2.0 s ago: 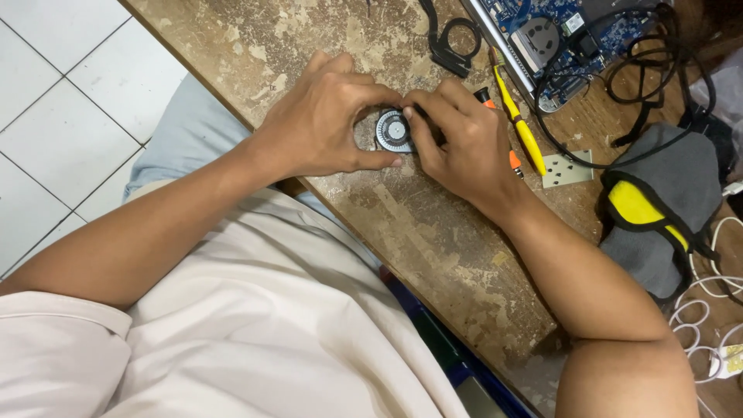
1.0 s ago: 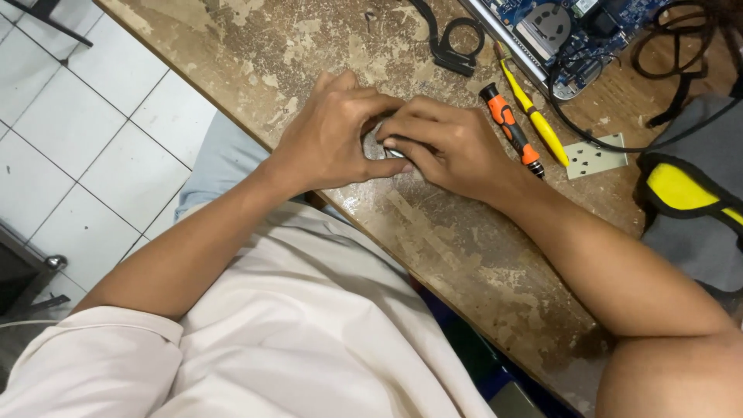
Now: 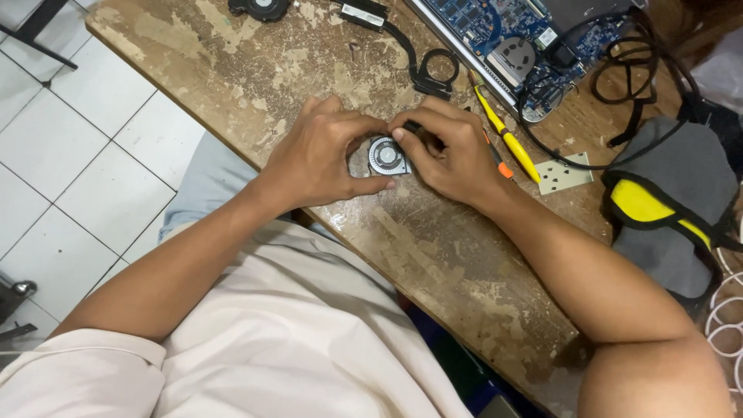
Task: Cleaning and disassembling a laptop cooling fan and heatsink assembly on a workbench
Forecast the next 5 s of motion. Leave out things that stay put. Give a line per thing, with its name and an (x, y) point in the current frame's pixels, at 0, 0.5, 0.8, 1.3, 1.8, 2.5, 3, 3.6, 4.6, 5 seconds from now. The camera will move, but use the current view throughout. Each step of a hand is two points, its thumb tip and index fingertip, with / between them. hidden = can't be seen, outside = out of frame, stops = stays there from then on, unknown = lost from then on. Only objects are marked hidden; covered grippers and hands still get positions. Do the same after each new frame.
right hand: (396, 131)/(388, 128) (379, 154)/(367, 149) (378, 165)/(365, 165) (383, 156)/(367, 154) (389, 142)/(379, 134) (375, 166)/(362, 161) (404, 125)/(397, 122) (402, 126)/(401, 126) (397, 133)/(394, 129) (396, 135)/(393, 132)

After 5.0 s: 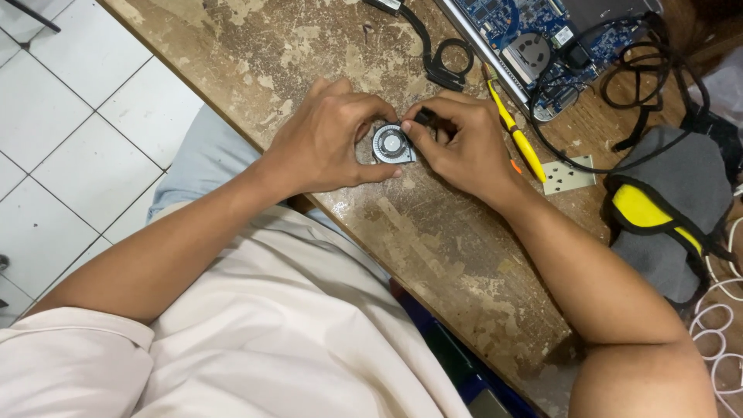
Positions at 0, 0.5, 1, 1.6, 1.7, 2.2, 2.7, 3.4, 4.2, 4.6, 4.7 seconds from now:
small black cleaning brush: (423, 118) (418, 127) (419, 128) (419, 127) (419, 127) (410, 145) (423, 118) stops
left hand: (397, 172)/(387, 124) (398, 180)/(376, 130) (398, 179)/(376, 130) (400, 178)/(375, 128) (399, 178)/(376, 128) (399, 175)/(374, 127) (373, 147)/(364, 158) (395, 184)/(401, 106) (395, 182)/(400, 106) (406, 177)/(393, 107) (408, 179)/(390, 104)
right hand: (406, 123)/(404, 120) (404, 137)/(401, 128) (403, 136)/(400, 127) (402, 135)/(398, 126) (401, 137)/(397, 128) (387, 154)/(389, 146) (403, 124)/(401, 112) (396, 132)/(395, 117) (398, 127)/(396, 118) stops

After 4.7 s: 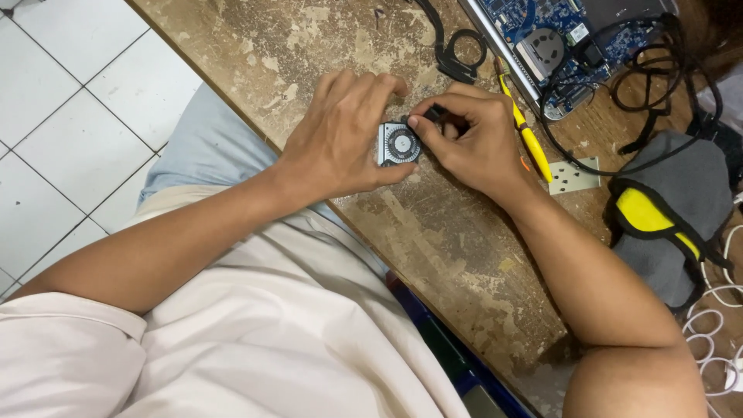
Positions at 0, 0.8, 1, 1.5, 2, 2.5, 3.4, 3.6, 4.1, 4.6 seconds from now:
small black cleaning brush: (433, 114) (431, 121) (429, 127) (422, 135) (425, 125) (425, 114) (426, 104) (429, 105) (428, 112) (423, 116)
left hand: (414, 173)/(401, 94) (417, 171)/(396, 119) (417, 171)/(394, 115) (416, 174)/(393, 115) (415, 172)/(392, 117) (415, 172)/(400, 103) (417, 172)/(400, 98) (422, 173)/(391, 102) (392, 175)/(414, 92) (400, 178)/(420, 93)
right hand: (413, 119)/(410, 112) (414, 130)/(409, 123) (412, 135)/(408, 129) (400, 152)/(406, 140) (405, 133)/(406, 127) (404, 123)/(406, 109) (413, 107)/(415, 98) (417, 104)/(417, 96) (406, 117)/(407, 109) (401, 120)/(398, 106)

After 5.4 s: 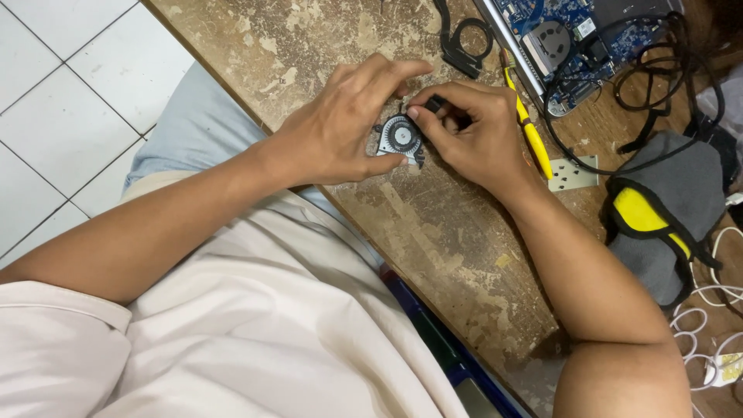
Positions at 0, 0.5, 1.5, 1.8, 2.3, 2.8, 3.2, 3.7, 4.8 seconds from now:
small black cleaning brush: (434, 103) (434, 105) (438, 108) (435, 103) (441, 101) (440, 106) (450, 95) (428, 111) (401, 126)
left hand: (406, 167)/(426, 68) (414, 166)/(428, 73) (414, 162)/(425, 81) (412, 161)/(423, 81) (413, 159)/(425, 78) (406, 147)/(423, 79) (402, 143)/(421, 81) (408, 145)/(418, 82) (412, 147)/(421, 78)
right hand: (413, 109)/(411, 101) (411, 110)/(409, 97) (416, 114)/(413, 110) (412, 105)/(416, 93) (420, 98)/(423, 96) (417, 102)/(421, 101) (434, 91)/(430, 94) (409, 112)/(408, 105) (397, 125)/(395, 117)

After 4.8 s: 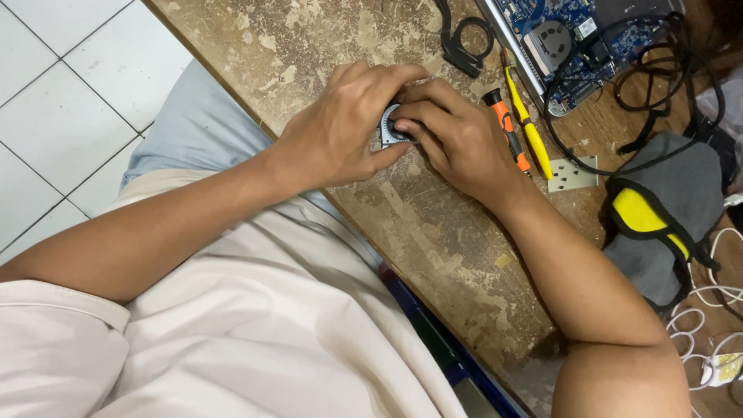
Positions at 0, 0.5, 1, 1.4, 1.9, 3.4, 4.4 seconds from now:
small black cleaning brush: (402, 125) (427, 119) (424, 122) (422, 125) hidden hidden hidden
right hand: (397, 125)/(396, 117) (408, 118)/(411, 122) (404, 117)/(400, 110) (400, 130)/(398, 127) (404, 123)/(403, 121) (396, 133)/(397, 134) (408, 109)/(405, 106)

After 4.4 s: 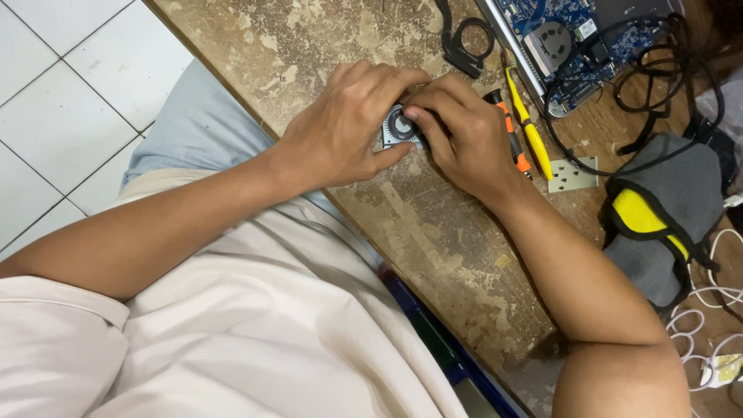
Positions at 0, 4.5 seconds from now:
right hand: (409, 109)/(406, 106) (431, 98)/(422, 87)

